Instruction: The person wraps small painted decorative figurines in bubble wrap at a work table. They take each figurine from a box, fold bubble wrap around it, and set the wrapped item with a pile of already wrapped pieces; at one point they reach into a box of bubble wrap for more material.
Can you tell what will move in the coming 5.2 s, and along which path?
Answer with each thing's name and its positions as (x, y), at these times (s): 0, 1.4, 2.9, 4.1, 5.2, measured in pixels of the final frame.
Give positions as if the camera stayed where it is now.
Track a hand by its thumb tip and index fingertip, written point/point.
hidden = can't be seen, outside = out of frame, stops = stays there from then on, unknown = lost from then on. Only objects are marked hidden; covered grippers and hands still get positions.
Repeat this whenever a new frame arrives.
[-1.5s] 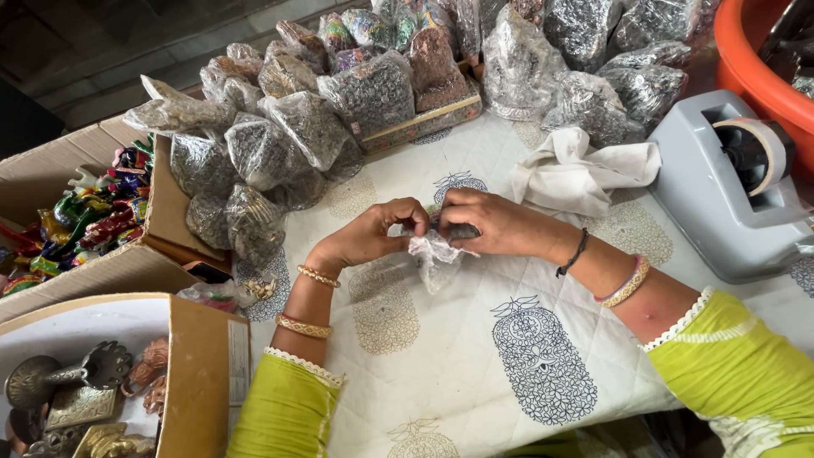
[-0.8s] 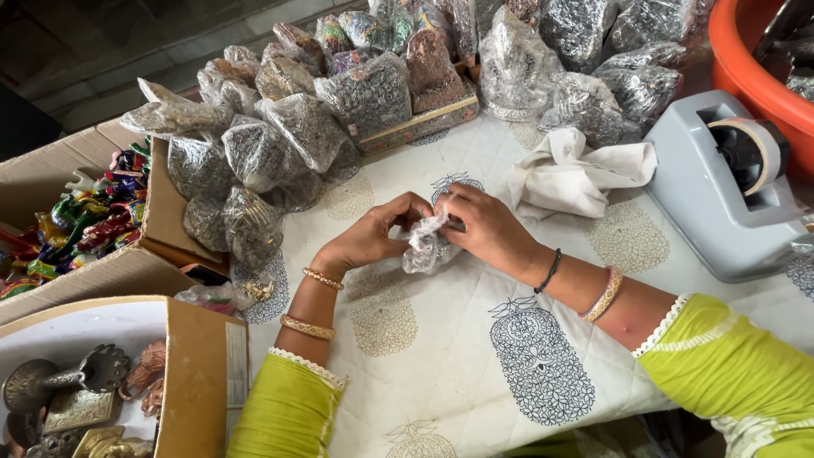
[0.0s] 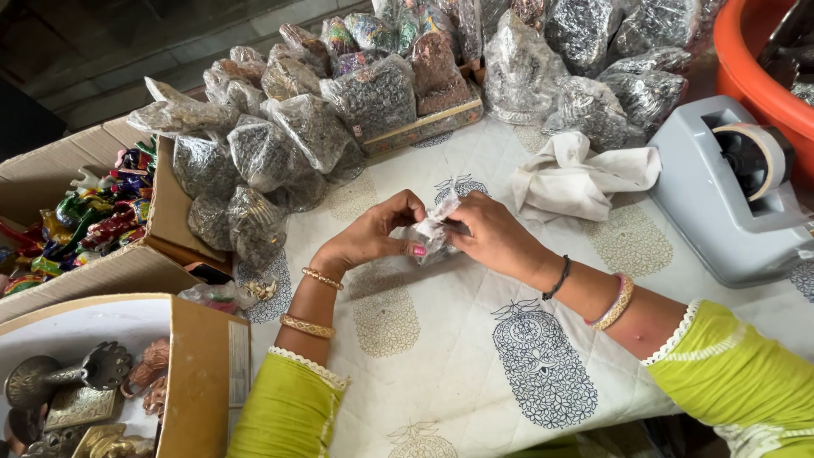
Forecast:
painted figurine in clear plastic wrap: (431, 239) (452, 237) (441, 239) (433, 240) (442, 232)
left hand: (421, 254)/(425, 221) (451, 238)/(449, 211) (445, 246)/(422, 216) (447, 239)/(423, 218) (446, 258)/(431, 210)
right hand: (446, 236)/(442, 217) (452, 233)/(448, 198) (452, 218)/(454, 195) (443, 233)/(445, 218) (457, 235)/(442, 206)

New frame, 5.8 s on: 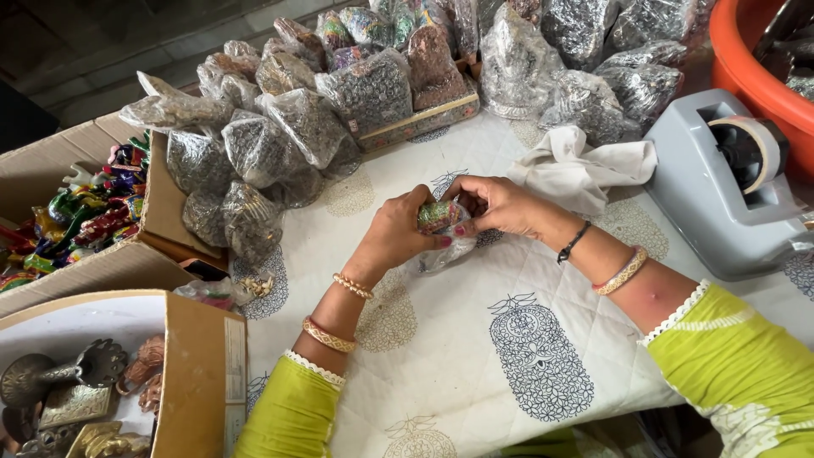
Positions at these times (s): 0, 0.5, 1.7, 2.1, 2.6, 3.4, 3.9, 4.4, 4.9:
left hand: (450, 245)/(429, 211) (449, 237)/(427, 215) (450, 242)/(431, 211) (423, 205)/(431, 200) (432, 231)/(429, 205) (453, 226)/(444, 187) (447, 227)/(445, 195) (447, 248)/(444, 193) (451, 246)/(443, 201)
right hand: (457, 237)/(442, 205) (466, 186)/(463, 184) (456, 220)/(458, 193) (460, 222)/(448, 202) (460, 222)/(449, 201) (456, 220)/(445, 194) (454, 250)/(446, 209) (454, 235)/(449, 216) (462, 240)/(457, 217)

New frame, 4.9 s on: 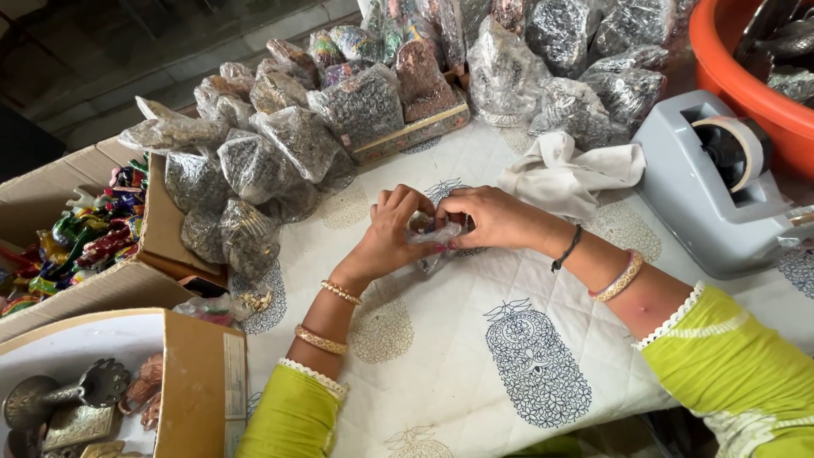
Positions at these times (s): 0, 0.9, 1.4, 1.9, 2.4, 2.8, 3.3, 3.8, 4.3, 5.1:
left hand: (440, 254)/(431, 210) (435, 238)/(428, 226) (444, 241)/(434, 223) (447, 245)/(441, 225) (445, 240)/(421, 194) (451, 250)/(435, 189) (455, 243)/(433, 214) (451, 240)/(428, 206) stops
right hand: (450, 247)/(445, 225) (434, 240)/(438, 214) (444, 235)/(447, 215) (452, 226)/(450, 204) (452, 228)/(441, 199) (451, 237)/(445, 213) (454, 235)/(442, 210) (477, 179)/(476, 159) (732, 162)/(740, 155) (783, 183)/(785, 189)

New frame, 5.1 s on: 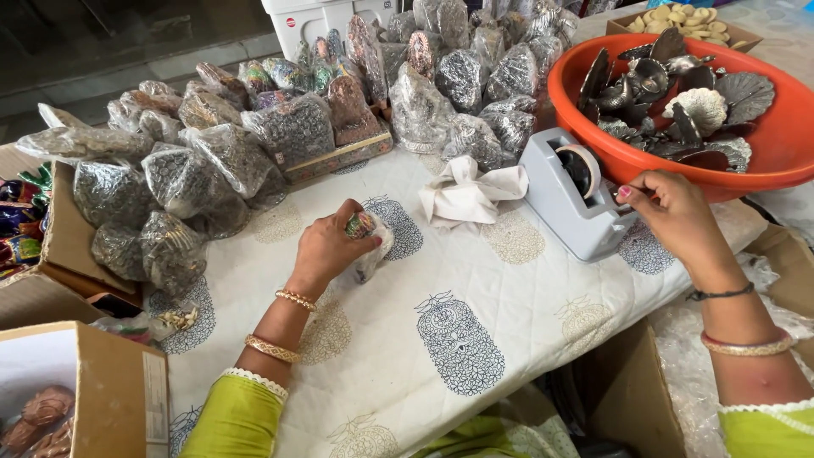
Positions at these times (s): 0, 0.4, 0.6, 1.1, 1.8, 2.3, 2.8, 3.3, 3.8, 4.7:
strip of clear tape: (610, 192) (623, 187) (631, 208) (633, 225) (634, 228) (535, 261) (386, 235) hidden hidden hidden
right hand: (623, 193)/(625, 198) (641, 190)/(638, 193) (646, 214)/(654, 197) (638, 231)/(635, 233) (636, 231)/(632, 236) (535, 261)/(535, 259) (383, 233)/(391, 228) (385, 231)/(391, 215) (391, 235)/(385, 234) (392, 239)/(388, 235)

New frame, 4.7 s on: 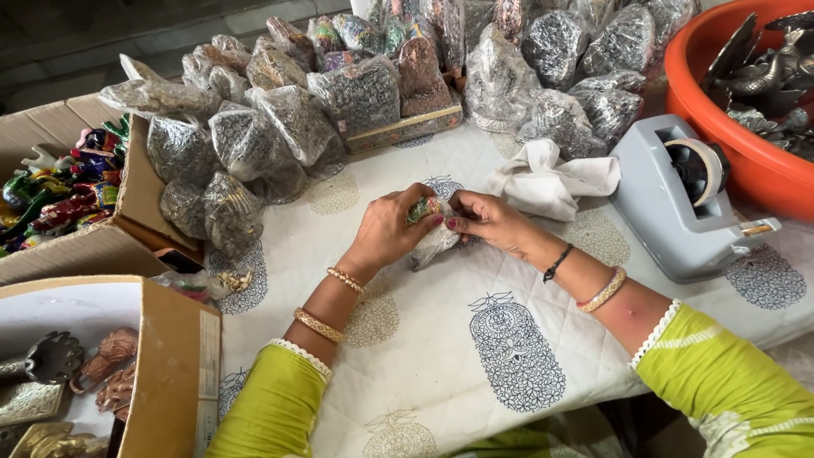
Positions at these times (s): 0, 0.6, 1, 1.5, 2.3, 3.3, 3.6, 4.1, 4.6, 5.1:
strip of clear tape: hidden hidden hidden hidden hidden (749, 214) (764, 231) (744, 255) (511, 236) (449, 227)
right hand: (449, 225)/(445, 221) (452, 222)/(440, 223) (468, 195)/(455, 192) (463, 201)/(460, 191) (789, 207)/(786, 205) (768, 224)/(770, 225) (779, 246)/(795, 235) (749, 260)/(747, 262) (512, 242)/(512, 237) (449, 231)/(455, 228)

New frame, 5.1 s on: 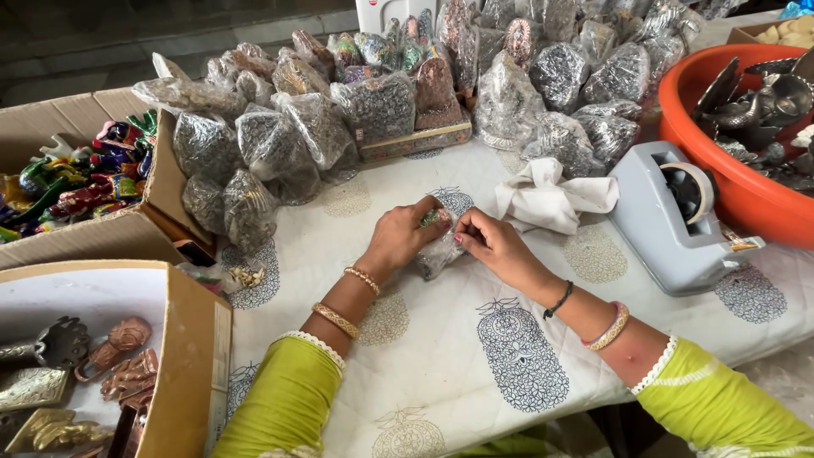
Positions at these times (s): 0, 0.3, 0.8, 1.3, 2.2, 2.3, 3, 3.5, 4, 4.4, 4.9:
painted figurine in clear plastic wrap: (438, 239) (440, 238) (443, 240) (442, 241) (461, 199) (459, 198) (459, 223) (456, 232) (453, 222) (438, 168) (453, 138)
left hand: (446, 226)/(437, 212) (457, 235)/(440, 211) (454, 240)/(444, 213) (452, 236)/(444, 214) (444, 200)/(446, 192) (457, 214)/(452, 188) (461, 236)/(459, 203) (463, 234)/(462, 207) (449, 222)/(450, 201) (445, 176)/(431, 152) (463, 152)/(450, 127)
right hand: (456, 240)/(461, 237) (458, 244)/(465, 222) (464, 249)/(455, 222) (468, 237)/(455, 220) (493, 206)/(490, 198) (490, 210)/(488, 202) (478, 221)/(471, 197) (477, 229)/(474, 212) (501, 219)/(498, 206) (490, 226)/(482, 215) (471, 244)/(465, 236)

